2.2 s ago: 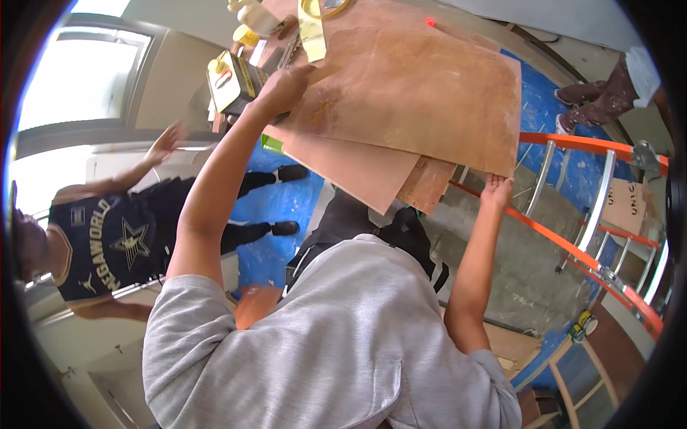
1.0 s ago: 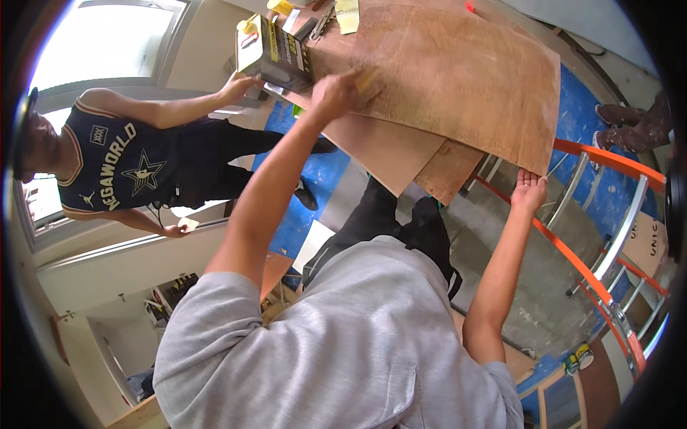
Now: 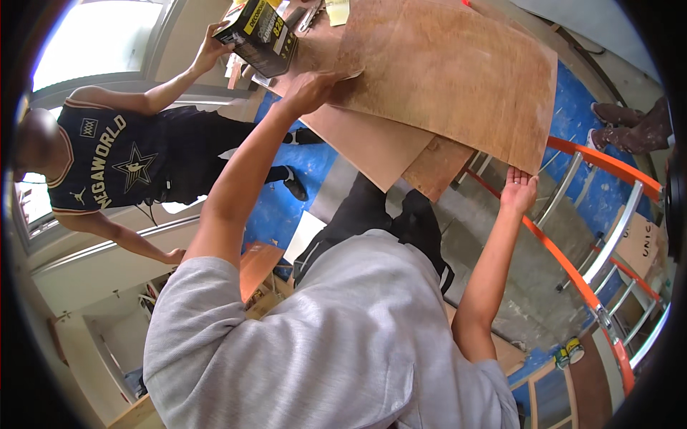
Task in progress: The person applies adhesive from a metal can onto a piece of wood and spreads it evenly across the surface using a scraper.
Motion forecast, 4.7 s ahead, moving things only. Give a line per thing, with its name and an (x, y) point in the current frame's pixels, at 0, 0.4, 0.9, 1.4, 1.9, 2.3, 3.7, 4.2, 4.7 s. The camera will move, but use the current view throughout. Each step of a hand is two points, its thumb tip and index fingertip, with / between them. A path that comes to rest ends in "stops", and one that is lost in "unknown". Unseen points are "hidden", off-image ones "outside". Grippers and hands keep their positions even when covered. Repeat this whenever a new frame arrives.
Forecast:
yellow flat scraper: (348, 77) (388, 90) (502, 137) (538, 109) (522, 162) (514, 138) (371, 41) (402, 87) (540, 145)
large glue-coated plywood sheet: (449, 77) (449, 77) (457, 75) (474, 75) (466, 80) (463, 80) (447, 78) (453, 76) (462, 78)
left hand: (330, 84)/(346, 72) (378, 102)/(388, 86) (516, 156)/(512, 144) (528, 112)/(534, 104) (507, 163)/(519, 161) (496, 154)/(506, 138) (365, 53)/(382, 35) (404, 97)/(400, 83) (529, 164)/(531, 145)
right hand: (538, 178)/(529, 165) (537, 174)/(527, 161) (529, 171)/(523, 161) (537, 178)/(520, 160) (535, 182)/(516, 163) (531, 194)/(508, 174) (540, 191)/(515, 171) (538, 189)/(512, 170) (532, 192)/(506, 167)

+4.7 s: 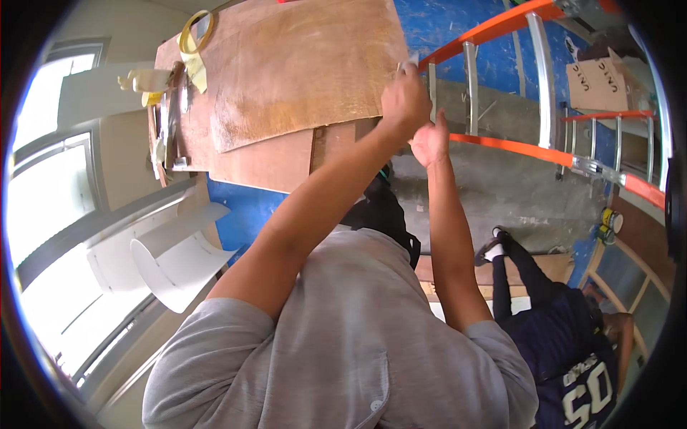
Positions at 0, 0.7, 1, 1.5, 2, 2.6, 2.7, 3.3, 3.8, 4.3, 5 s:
yellow flat scraper: (409, 64) (274, 121) (354, 99) (359, 56) (416, 102) (362, 112) (347, 116) outside outside outside outside
large glue-coated plywood sheet: (306, 66) (303, 83) (303, 83) (303, 83) (303, 83) (303, 83) (303, 83) (303, 83) (303, 83) (303, 83) (318, 66)
left hand: (411, 88)/(402, 71) (271, 121)/(272, 116) (351, 92)/(344, 84) (345, 55)/(359, 47) (437, 106)/(444, 112) (386, 116)/(388, 123) (371, 119)/(375, 128) outside outside outside outside
right hand: (442, 109)/(405, 106) (427, 142)/(405, 134) (437, 140)/(415, 132) (440, 172)/(422, 161) (411, 215)/(406, 203) (400, 257)/(397, 243) (400, 257)/(397, 242) (399, 240)/(395, 228) (436, 133)/(425, 126) (427, 129)/(415, 124) (430, 114)/(404, 106)

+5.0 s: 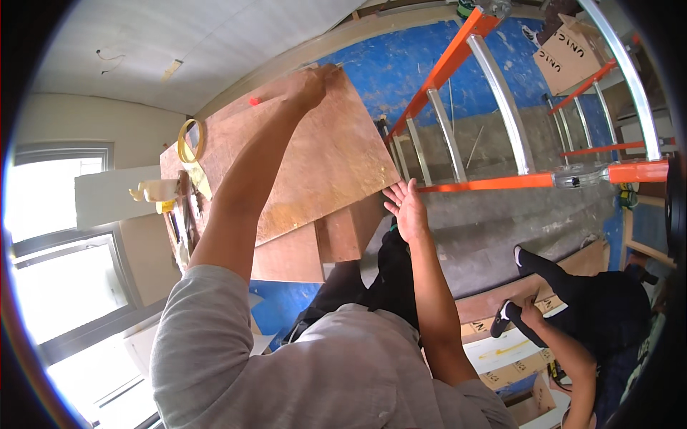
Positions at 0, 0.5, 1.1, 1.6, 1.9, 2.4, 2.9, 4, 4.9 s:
yellow flat scraper: (331, 71) (355, 122) (327, 162) (403, 149) (383, 161) (416, 194) (411, 164) (379, 118) (340, 165)
left hand: (319, 81)/(332, 72) (344, 134)/(362, 126) (325, 177)/(335, 163) (391, 150)/(385, 130) (372, 177)/(377, 168) (416, 208)/(421, 198) (413, 195)/(420, 182) (369, 120)/(371, 109) (327, 178)/(339, 172)
right hand: (416, 179)/(394, 175) (424, 180)/(394, 176) (428, 181)/(393, 175) (437, 183)/(396, 179) (440, 207)/(407, 201) (439, 230)/(412, 227) (440, 230)/(419, 230) (438, 192)/(402, 187) (437, 202)/(409, 201)

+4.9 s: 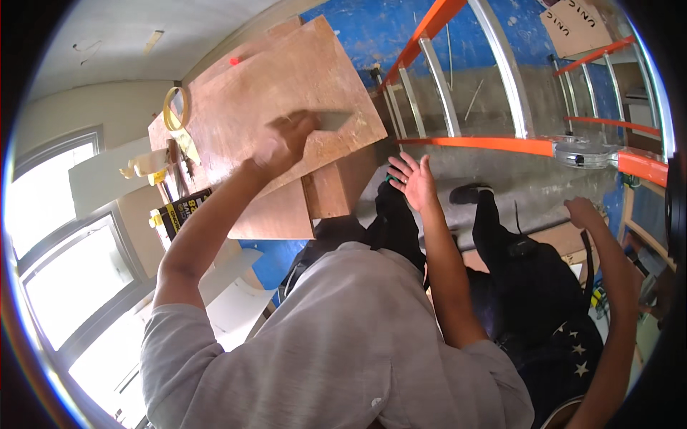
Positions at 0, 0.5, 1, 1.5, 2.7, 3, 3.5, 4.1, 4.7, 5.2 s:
yellow flat scraper: (320, 121) (347, 143) (290, 153) (333, 149) (377, 119) (346, 87) (296, 44) (351, 107) (320, 62) (309, 89)
left hand: (308, 135)/(320, 129) (338, 150)/(339, 145) (286, 149)/(287, 143) (324, 148)/(325, 144) (344, 109)/(353, 102) (346, 93)/(348, 88) (291, 38)/(301, 25) (345, 91)/(364, 82) (324, 72)/(333, 58) (317, 99)/(314, 93)
right hand: (429, 155)/(401, 153) (421, 147)/(394, 148) (411, 123)/(380, 125) (412, 118)/(375, 125) (421, 118)/(382, 122) (425, 121)/(385, 123) stops

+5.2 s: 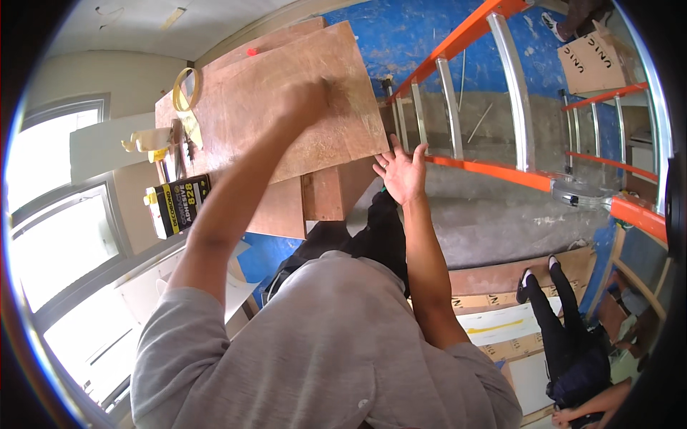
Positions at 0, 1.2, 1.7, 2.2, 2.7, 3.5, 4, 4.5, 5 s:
yellow flat scraper: (322, 92) (362, 151) (294, 98) (196, 186) (163, 223) (148, 195) (167, 226) (193, 214) (193, 221)
black and yellow metal adhesive can: (179, 205) (179, 205) (179, 205) (179, 205) (183, 202) (166, 167) (171, 148) (227, 90) (205, 102)
large glue-coated plywood sheet: (292, 107) (293, 119) (291, 118) (287, 122) stops
left hand: (328, 103)/(326, 96) (337, 143)/(349, 132) (321, 83)/(317, 80) (191, 187)/(195, 178) (164, 237)/(163, 222) (145, 209)/(144, 192) (161, 232)/(163, 221) (186, 220)/(190, 212) (188, 227)/(191, 219)
right hand: (428, 144)/(388, 136) (432, 140)/(394, 135) (436, 133)/(404, 135) (402, 205)/(403, 205) (195, 243)/(185, 200) (160, 198)/(163, 160) (148, 173)/(126, 125) (205, 106)/(164, 75) (186, 118)/(154, 97)

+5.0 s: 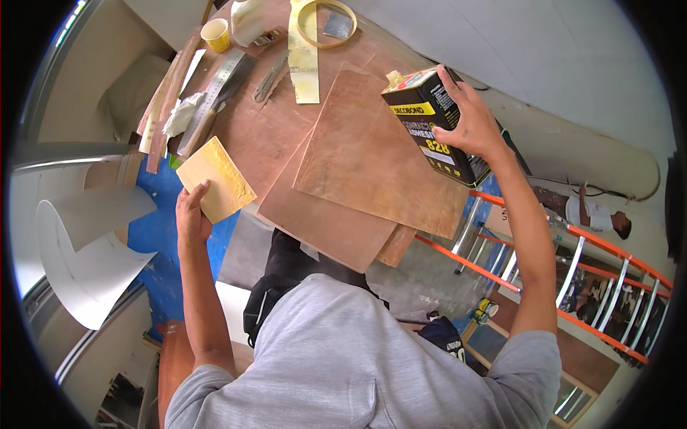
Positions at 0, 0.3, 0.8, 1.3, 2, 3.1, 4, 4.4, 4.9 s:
yellow flat scraper: (216, 179) (210, 187) (204, 195) (210, 195) (219, 194) (265, 174) (164, 244) (160, 228) (289, 245)
black and yellow metal adhesive can: (438, 127) (424, 109) (416, 100) (414, 98) (436, 113) (576, 171) (241, 122) (243, 152) (282, 170)
left hand: (205, 183)/(206, 171) (198, 191)/(199, 180) (194, 199)/(195, 189) unknown
right hand: (439, 129)/(442, 66) (423, 111)/(415, 47) (414, 99)/(402, 38) (414, 98)/(402, 38) (440, 114)/(446, 52) (595, 217)/(628, 208) (230, 165)/(263, 117) (227, 206)/(255, 152) (480, 175)/(471, 175)

